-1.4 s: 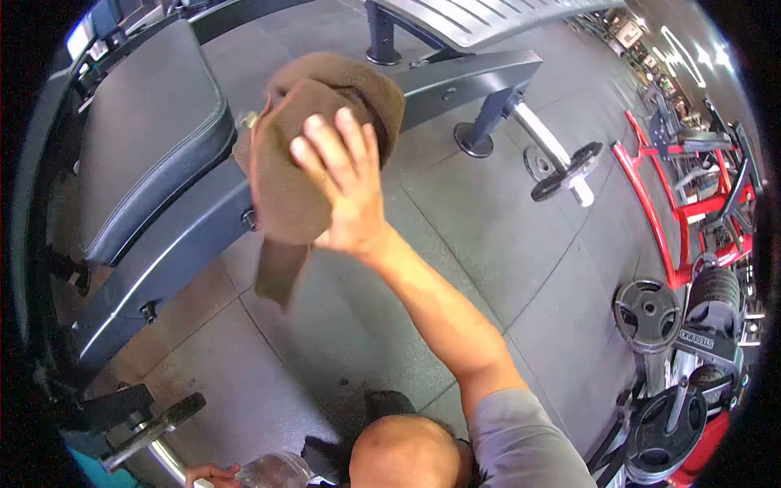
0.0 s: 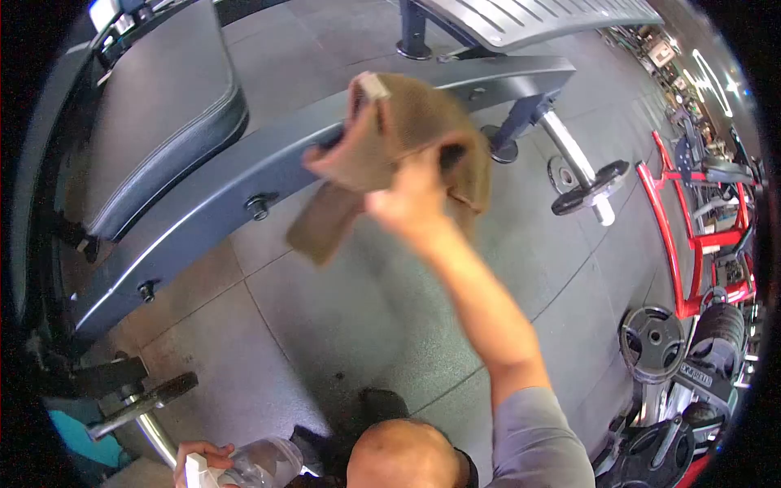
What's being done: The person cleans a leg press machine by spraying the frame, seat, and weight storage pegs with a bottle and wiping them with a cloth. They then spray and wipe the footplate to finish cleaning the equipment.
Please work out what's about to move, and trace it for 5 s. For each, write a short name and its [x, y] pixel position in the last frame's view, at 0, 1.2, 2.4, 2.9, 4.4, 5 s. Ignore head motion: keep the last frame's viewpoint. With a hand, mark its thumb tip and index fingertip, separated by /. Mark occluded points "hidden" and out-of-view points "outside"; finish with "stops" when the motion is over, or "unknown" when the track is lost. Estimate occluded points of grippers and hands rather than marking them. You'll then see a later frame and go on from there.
brown cleaning cloth: [397, 140] [535, 101] [546, 137] hidden [474, 120] [483, 74]
clear spray bottle with white nozzle: [250, 466] [454, 195] [472, 81] [488, 58] [348, 317] [351, 314]
left hand: [232, 485]/[222, 461] [503, 111]/[471, 127] [494, 81]/[482, 80] [502, 59]/[495, 62] [366, 302]/[334, 301] [367, 298]/[338, 292]
right hand: [373, 188]/[395, 114] [567, 68]/[553, 76] [539, 101]/[541, 96] [546, 101]/[547, 98] [436, 145]/[454, 113] [443, 87]/[451, 49]

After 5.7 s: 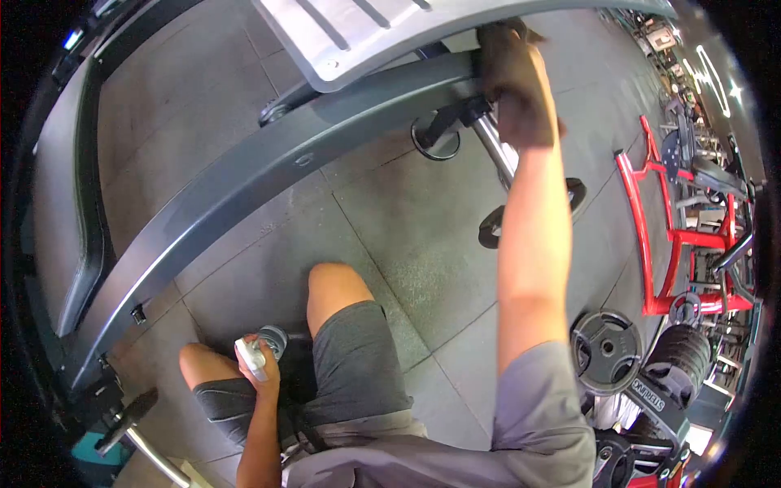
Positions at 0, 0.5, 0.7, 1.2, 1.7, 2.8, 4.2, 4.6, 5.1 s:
brown cleaning cloth: [515, 83] [319, 166] [383, 117] [203, 285] [252, 261] [170, 345] [129, 379] [124, 416] [131, 402]
clear spray bottle with white nozzle: [261, 350] [264, 351] [265, 350] [266, 353] [266, 356] [270, 353] [279, 329] [260, 337] [269, 330]
left hand: [260, 341]/[255, 339] [263, 342]/[255, 339] [261, 342]/[253, 340] [278, 355]/[266, 349] [266, 345]/[253, 337] [272, 347]/[256, 335] [282, 348]/[272, 334] [276, 347]/[266, 335] [274, 344]/[263, 334]
right hand: [484, 51]/[485, 51] [240, 208]/[286, 130] [382, 100]/[423, 91] [192, 289]/[204, 235] [210, 265]/[220, 221] [170, 358]/[150, 354] [110, 374]/[103, 379] [116, 432]/[133, 429] [125, 397]/[123, 362]

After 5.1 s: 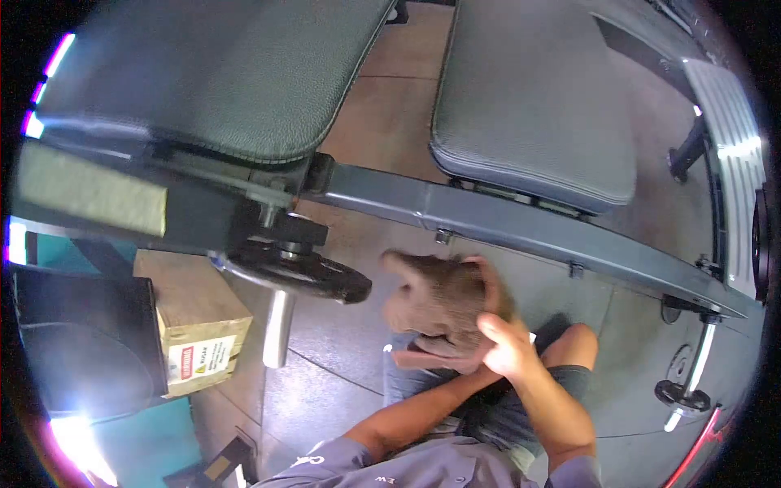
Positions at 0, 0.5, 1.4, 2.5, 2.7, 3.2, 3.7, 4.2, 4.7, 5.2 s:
brown cleaning cloth: [442, 307] [711, 365] [719, 336] [711, 393] hidden [706, 149] [575, 170] [670, 283] [634, 260] [656, 253]
clear spray bottle with white nozzle: [530, 339] [507, 355] [507, 353] [507, 353] [507, 353] [507, 353] [507, 353] [503, 352] [501, 354] [506, 349]
left hand: [523, 352]/[524, 338] [504, 366]/[497, 329] unknown

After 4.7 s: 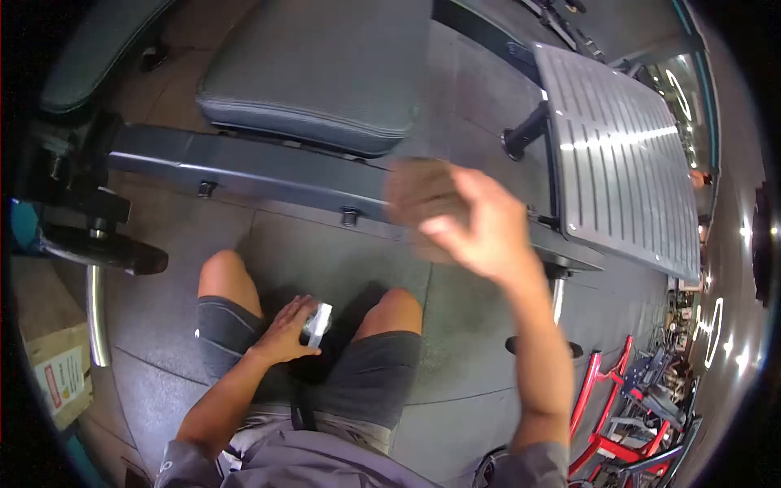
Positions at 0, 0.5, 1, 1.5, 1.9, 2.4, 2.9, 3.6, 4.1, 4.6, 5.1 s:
brown cleaning cloth: [425, 201] [455, 194] [566, 259] [585, 267] [569, 257] [544, 252] [533, 238] [338, 194] [333, 222] [197, 123] [367, 207]
left hand: [320, 351]/[315, 303] [332, 324]/[332, 303] [328, 323]/[326, 304] [307, 378]/[303, 334] outside [353, 449]/[334, 467] outside outside outside outside outside
right hand: [425, 219]/[452, 168] [416, 201]/[441, 178] [537, 264]/[577, 269] [580, 267]/[579, 274] [563, 262]/[573, 262] [583, 247]/[577, 242] [502, 244]/[538, 239] [247, 209]/[216, 163] [338, 230]/[309, 198] [148, 172]/[135, 127] [366, 240]/[358, 197]

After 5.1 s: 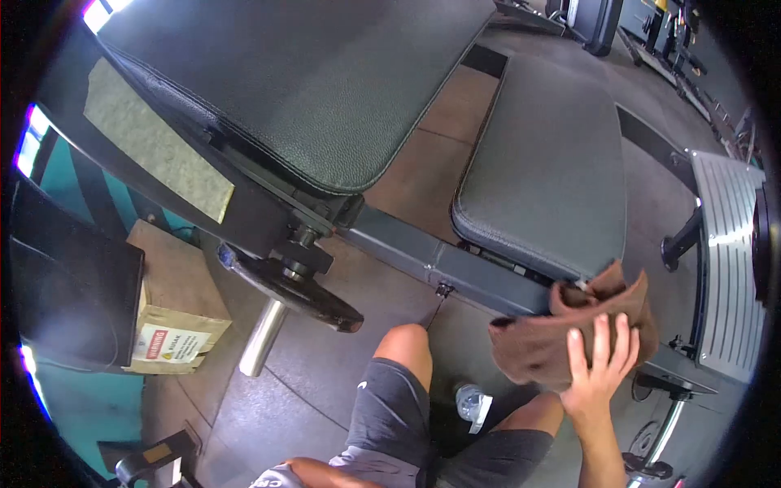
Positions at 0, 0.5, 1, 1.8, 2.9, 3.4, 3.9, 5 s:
brown cleaning cloth: [574, 335] [437, 231] [616, 343] [503, 181] [563, 130] [585, 253] [235, 152] [37, 213]
left hand: outside outside [383, 408]/[402, 446] [389, 390]/[406, 424] [400, 380]/[410, 414] [403, 382]/[413, 416] [406, 381]/[417, 409] [416, 387]/[427, 416]
right hand: [564, 360]/[571, 328] [387, 258]/[386, 206] [617, 370]/[640, 334] [440, 152]/[461, 124] [542, 107]/[552, 78] [543, 280]/[558, 230] [128, 124]/[167, 31] unknown

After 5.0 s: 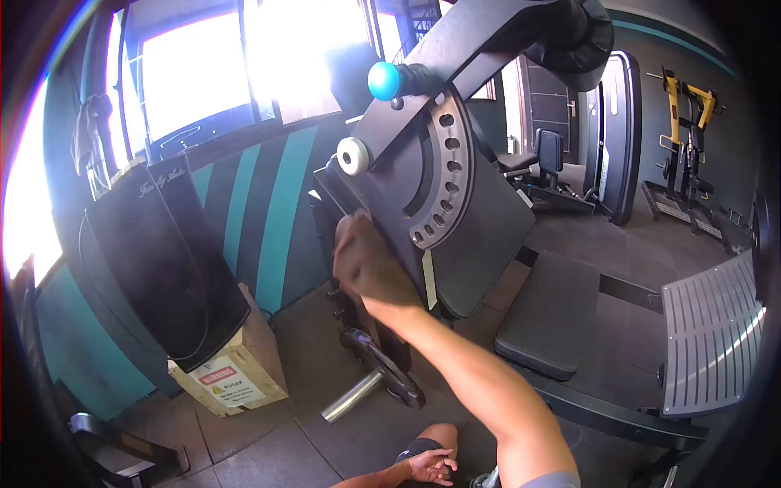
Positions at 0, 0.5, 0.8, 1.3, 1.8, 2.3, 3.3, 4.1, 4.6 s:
brown cleaning cloth: [364, 262] [399, 261] [404, 253] [427, 209] [534, 318] [462, 325] [544, 371] [503, 354] [495, 348]
right hand: [349, 264]/[341, 245] [379, 256]/[377, 232] [392, 243]/[383, 198] [431, 212]/[458, 163] [523, 290]/[543, 258] [462, 333]/[464, 304] [526, 397]/[527, 378] [466, 365]/[478, 340] [462, 351]/[464, 333]

